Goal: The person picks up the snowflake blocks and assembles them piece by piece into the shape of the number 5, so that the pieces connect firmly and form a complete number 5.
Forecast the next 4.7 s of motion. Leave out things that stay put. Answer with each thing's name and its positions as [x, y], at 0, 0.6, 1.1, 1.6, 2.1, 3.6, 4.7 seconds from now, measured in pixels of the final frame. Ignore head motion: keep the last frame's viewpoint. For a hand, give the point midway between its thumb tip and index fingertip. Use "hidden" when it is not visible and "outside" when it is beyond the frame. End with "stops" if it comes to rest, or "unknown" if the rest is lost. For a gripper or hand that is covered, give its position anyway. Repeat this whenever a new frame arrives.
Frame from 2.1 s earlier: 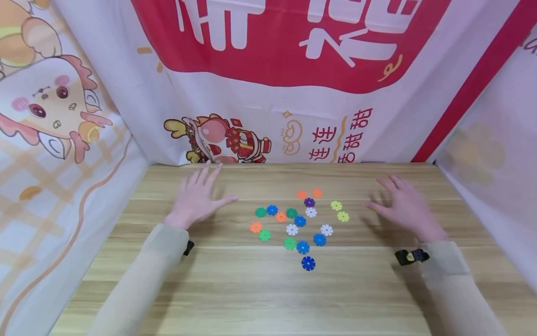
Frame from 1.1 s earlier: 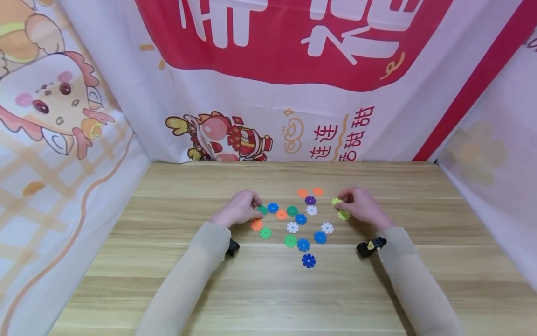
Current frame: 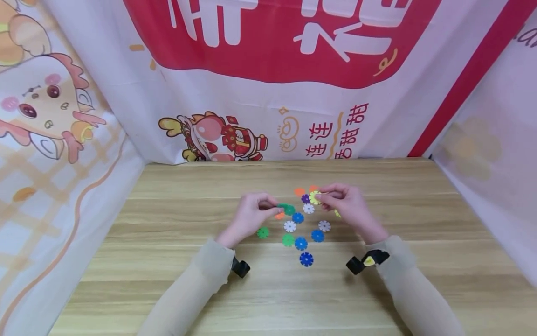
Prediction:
yellow-green snowflake block: [315, 198] [303, 209] [301, 211] [299, 216] [301, 219] [308, 219] [305, 218]
dark green snowflake block: [284, 206] [291, 210] [291, 212] [293, 217] [292, 218] [298, 219] [295, 220]
orange snowflake block: hidden hidden hidden hidden hidden [244, 222] [284, 220]
left hand: [278, 209] [287, 214] [287, 215] [288, 219] [287, 219] [242, 222] [279, 218]
right hand: [314, 194] [302, 205] [300, 206] [297, 211] [296, 218] [303, 218] [300, 219]

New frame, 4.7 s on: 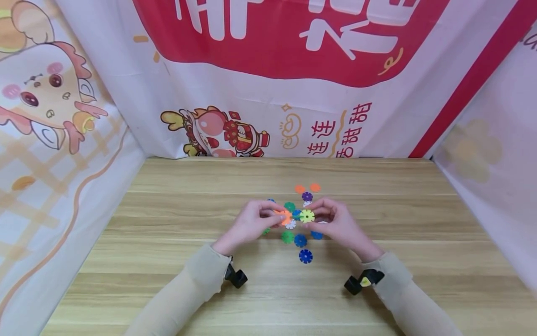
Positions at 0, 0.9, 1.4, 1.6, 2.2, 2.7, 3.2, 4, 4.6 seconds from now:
yellow-green snowflake block: [307, 216] hidden hidden hidden hidden hidden hidden hidden [317, 222]
orange snowflake block: [285, 217] [289, 221] [295, 215] [297, 213] [296, 215] [298, 215] [298, 214] [294, 218] [295, 223]
light green snowflake block: [267, 231] [267, 231] [267, 231] [267, 231] [263, 227] [263, 225] [272, 215] [282, 218] [284, 223]
left hand: [281, 215] [284, 218] [266, 212] [260, 220] [260, 227] [261, 226] [269, 217] [277, 221] [281, 225]

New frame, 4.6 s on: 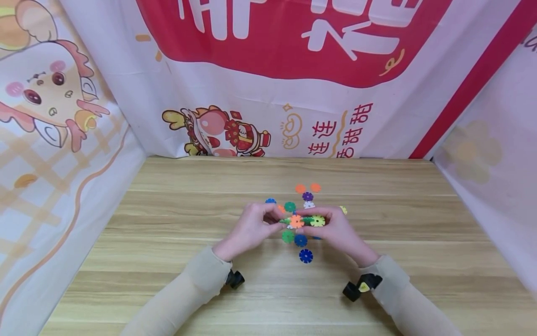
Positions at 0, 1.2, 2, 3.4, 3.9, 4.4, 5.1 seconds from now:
yellow-green snowflake block: [318, 221] [321, 223] [329, 220] stops
dark green snowflake block: [308, 220] [310, 224] [318, 220] stops
orange snowflake block: [296, 222] [300, 225] [307, 221] stops
light green snowflake block: [285, 222] [288, 225] [296, 221] stops
blue snowflake block: [270, 201] [270, 201] [271, 203] [271, 204] [277, 214] [282, 222] [286, 224]
left hand: [282, 224] [284, 226] [269, 201] [266, 204] [272, 210] [277, 217] [280, 219]
right hand: [294, 220] [297, 224] [305, 220] stops

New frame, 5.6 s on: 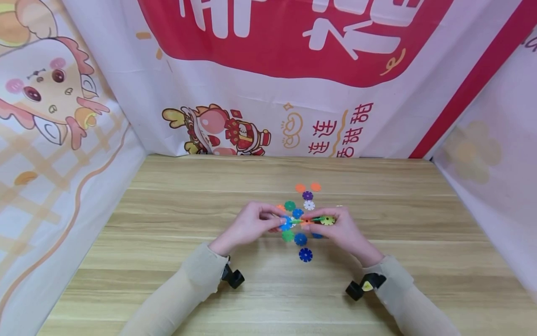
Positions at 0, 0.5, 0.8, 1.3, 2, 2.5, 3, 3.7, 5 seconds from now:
yellow-green snowflake block: [327, 220] [327, 220] [326, 221] [327, 220] hidden hidden hidden hidden [318, 248]
dark green snowflake block: [317, 220] [318, 220] [317, 221] [319, 220] hidden hidden hidden hidden [313, 238]
orange snowflake block: [306, 222] [306, 222] [306, 222] [307, 221] [312, 224] [318, 219] [318, 218] [320, 215] [309, 228]
light green snowflake block: [297, 222] [298, 222] [297, 222] [298, 222] [301, 224] [307, 217] [308, 216] [310, 212] [305, 218]
blue snowflake block: [286, 223] [288, 224] [288, 224] [290, 224] [292, 224] [297, 216] [298, 215] [300, 211] [301, 209]
orange snowflake block: [280, 207] [280, 207] [280, 207] [280, 207] [280, 207] [280, 207] [280, 208] [281, 206] [291, 211]
left hand: [280, 219] [283, 221] [283, 221] [286, 220] [288, 218] [276, 203] [277, 208] [279, 206] [288, 213]
right hand: [299, 220] [299, 221] [298, 222] [300, 221] [300, 224] [305, 218] [307, 217] [307, 210] [303, 206]

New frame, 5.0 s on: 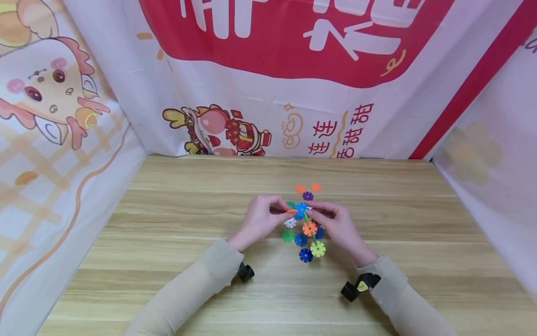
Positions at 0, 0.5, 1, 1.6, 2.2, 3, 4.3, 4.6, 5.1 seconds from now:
yellow-green snowflake block: [318, 248] [316, 254] stops
blue snowflake block: [301, 209] [304, 212] [303, 213] [305, 213] [312, 211] stops
orange snowflake block: [291, 211] [295, 213] [295, 214] [295, 214] [302, 212] [301, 212] [302, 213] stops

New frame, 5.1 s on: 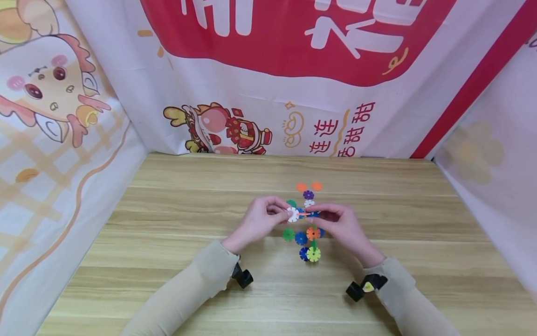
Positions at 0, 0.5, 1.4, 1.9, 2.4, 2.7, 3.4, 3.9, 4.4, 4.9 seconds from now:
yellow-green snowflake block: [313, 254] [314, 257] [310, 259] [319, 250] [321, 252] [321, 252] [321, 253] [321, 258] [321, 264] [321, 264]
dark green snowflake block: [314, 245] [315, 247] [311, 248] [320, 240] [322, 242] [322, 242] [322, 243] [322, 248] [322, 253] [321, 253]
orange snowflake block: [313, 233] [314, 235] [311, 237] [321, 229] [323, 230] [323, 231] [323, 232] [322, 237] [322, 241] [320, 242]
light green snowflake block: hidden hidden [311, 228] [323, 221] [325, 221] [325, 222] [325, 224] [323, 226] [322, 231] [321, 231]
orange snowflake block: [305, 215] [305, 215] [303, 216] [315, 208] [317, 209] [317, 209] [317, 210] [315, 213] [313, 218] [311, 219]
white snowflake block: [293, 215] [294, 216] [293, 217] [306, 206] [307, 207] [307, 208] [307, 208] [304, 213] [302, 218] [300, 219]
light green snowflake block: [289, 235] [289, 235] [289, 235] [289, 235] [289, 233] [290, 234] [290, 227] [292, 219] stops
left hand: [287, 212] [288, 214] [288, 214] [292, 212] [286, 234] [286, 236] [286, 226] [286, 219] stops
right hand: [305, 213] [304, 215] [301, 216] [314, 208] [315, 209] [315, 209] [315, 209] [312, 213] [310, 218] [307, 219]

